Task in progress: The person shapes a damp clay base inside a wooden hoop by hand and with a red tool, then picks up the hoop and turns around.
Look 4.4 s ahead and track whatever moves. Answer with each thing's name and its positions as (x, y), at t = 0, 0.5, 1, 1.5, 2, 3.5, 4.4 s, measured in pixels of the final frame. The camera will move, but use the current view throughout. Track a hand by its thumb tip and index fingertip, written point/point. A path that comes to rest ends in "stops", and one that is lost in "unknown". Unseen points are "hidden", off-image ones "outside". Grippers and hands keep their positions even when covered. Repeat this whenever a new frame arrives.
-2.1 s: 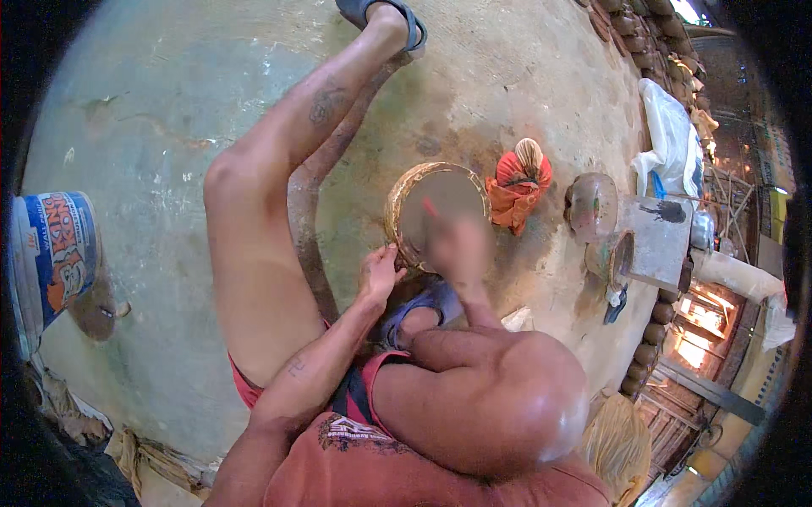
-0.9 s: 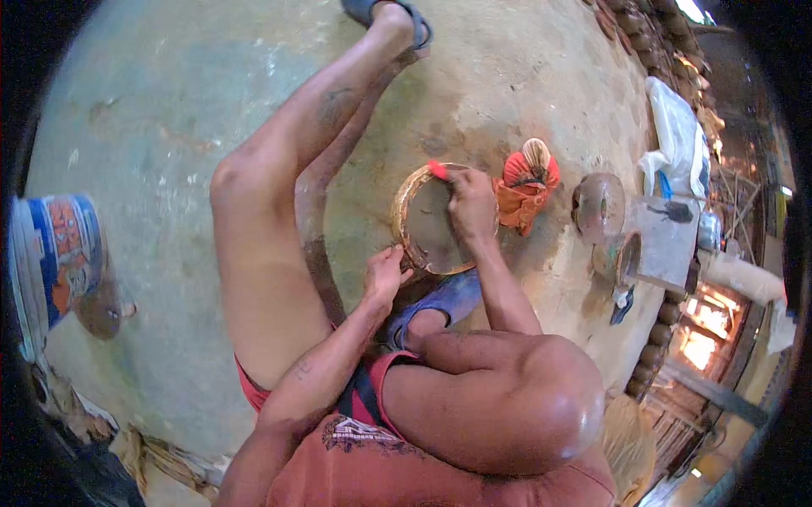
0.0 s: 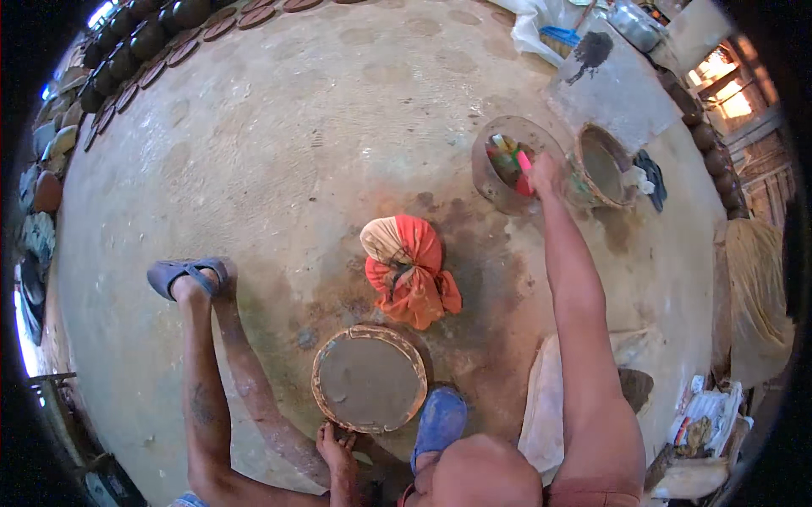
red plastic scraper: (525, 162) (515, 150) (347, 312) (393, 418) (368, 337) (410, 379) (399, 329)
left hand: (326, 425)/(330, 423) (343, 424)/(347, 422) (374, 425)/(361, 412) (382, 418)/(372, 403) (385, 415)/(376, 401) (342, 422)/(335, 412) (365, 414)/(357, 401)
right hand: (525, 167)/(533, 166) (514, 163)/(520, 161) (356, 327)/(349, 317) (408, 409)/(390, 410) (395, 325)/(373, 325) (431, 381)/(420, 381) (400, 347)/(406, 338)

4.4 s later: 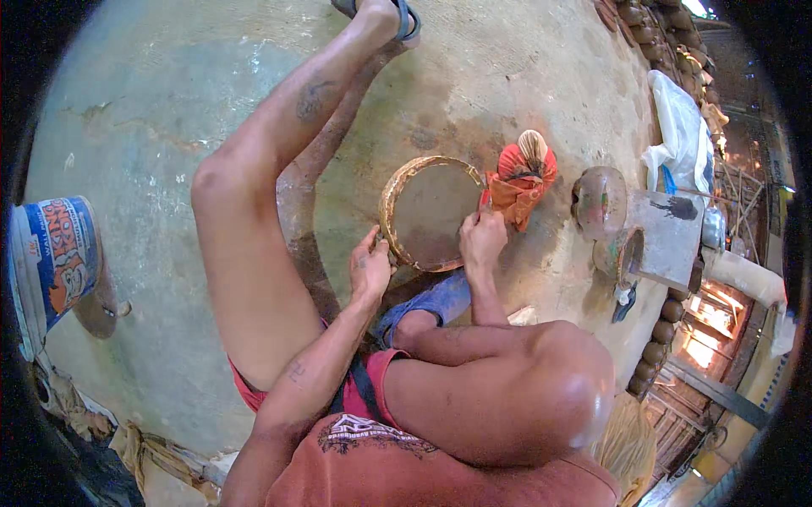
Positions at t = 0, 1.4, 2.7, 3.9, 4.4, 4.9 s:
red plastic scraper: (483, 203) (458, 187) (426, 235) (436, 161) (477, 244) (471, 209)
left hand: (384, 241)/(378, 226) (384, 241)/(378, 226) (388, 247)/(384, 233) (383, 240)/(382, 228) (353, 229)/(343, 220) (381, 254)/(385, 245)
right hand: (473, 215)/(478, 213) (454, 218)/(454, 207) (430, 258)/(431, 245) (442, 192)/(432, 174) (482, 260)/(469, 247) (476, 221)/(469, 204)

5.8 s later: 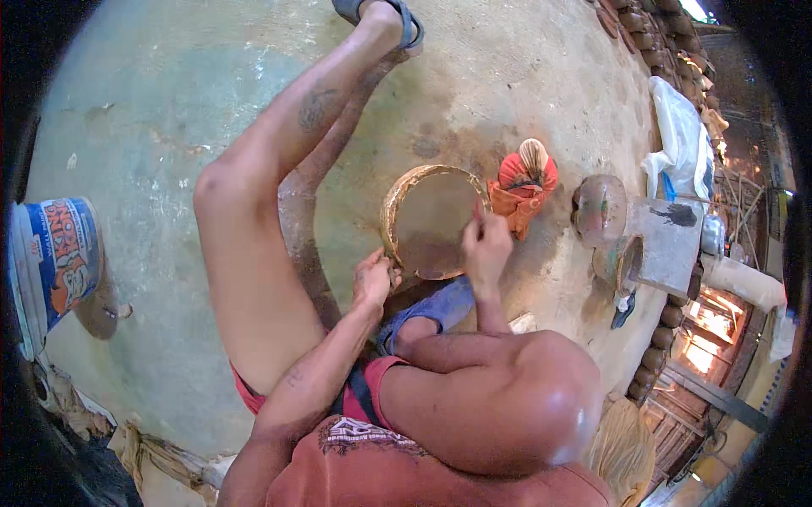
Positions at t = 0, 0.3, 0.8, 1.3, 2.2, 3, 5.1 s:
red plastic scraper: (480, 208) (408, 217) (397, 209) (463, 190) (516, 263) hidden (513, 269)
left hand: (386, 259)/(389, 247) (388, 258)/(388, 245) (362, 253)/(354, 240) (362, 244)/(354, 232) (412, 218)/(399, 189) (390, 81)/(387, 16) (448, 175)/(444, 177)
right hand: (468, 227)/(474, 212) (429, 238)/(425, 222) (423, 227)/(411, 212) (483, 206)/(478, 192) (500, 274)/(508, 264) (526, 396)/(537, 405) (466, 185)/(460, 205)

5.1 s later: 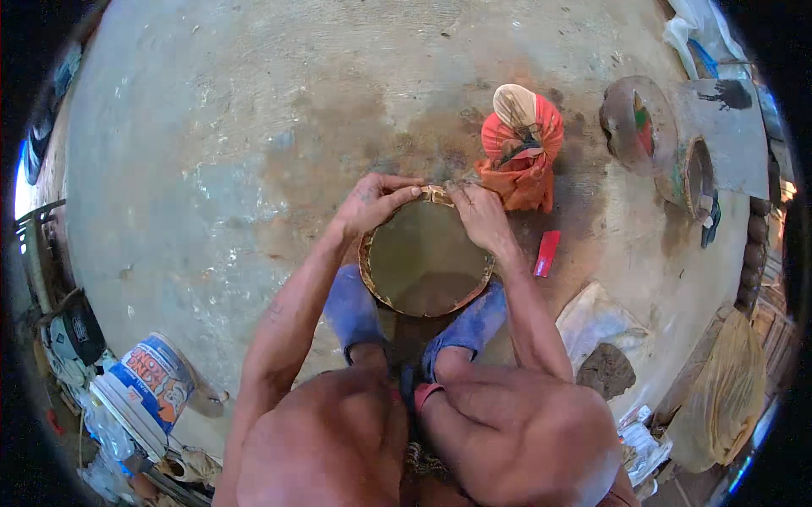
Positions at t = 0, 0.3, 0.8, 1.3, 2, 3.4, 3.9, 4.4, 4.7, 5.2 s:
wooden hoop with clay base: (426, 252) (426, 252) (426, 252) (426, 252) (426, 253) (378, 206) stops
left hand: (419, 191)/(423, 187) (418, 190)/(421, 186) (420, 192)/(421, 187) (417, 191)/(421, 187) (448, 195)/(437, 189) (311, 171)/(328, 166) stops
right hand: (448, 186)/(460, 204) (450, 188)/(462, 205) (447, 184)/(459, 204) (447, 182)/(459, 201) (462, 171)/(462, 181) (442, 216)/(443, 197) (444, 215)/(444, 195) (442, 213)/(444, 191) (447, 212)/(447, 193) (439, 227)/(442, 212)

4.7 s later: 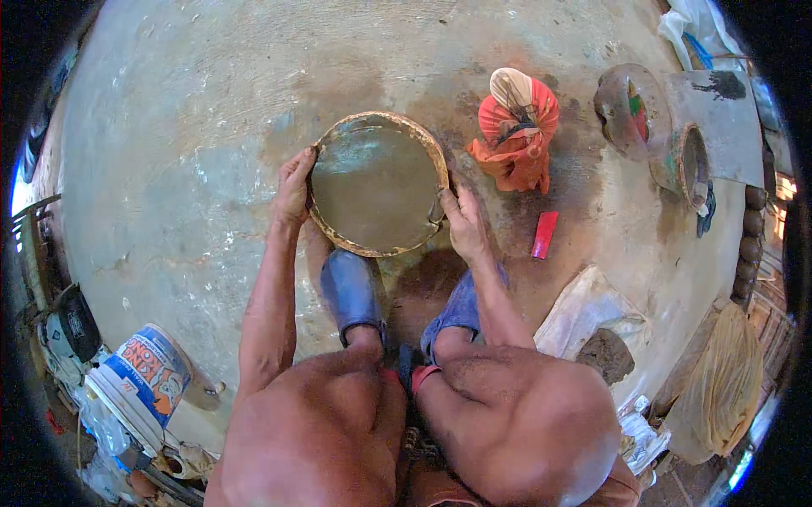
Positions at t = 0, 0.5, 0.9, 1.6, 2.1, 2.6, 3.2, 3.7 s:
wooden hoop with clay base: (377, 184) (376, 186) (380, 186) (377, 169) (360, 144) hidden hidden hidden
left hand: (309, 149)/(326, 151) (308, 150)/(324, 152) (312, 149)/(328, 153) (300, 141)/(314, 137) (196, 115)/(241, 113) unknown
right hand: (443, 190)/(443, 173) (435, 207)/(437, 194) (419, 219)/(428, 193) (428, 180)/(442, 156) (523, 79)/(511, 81) unknown

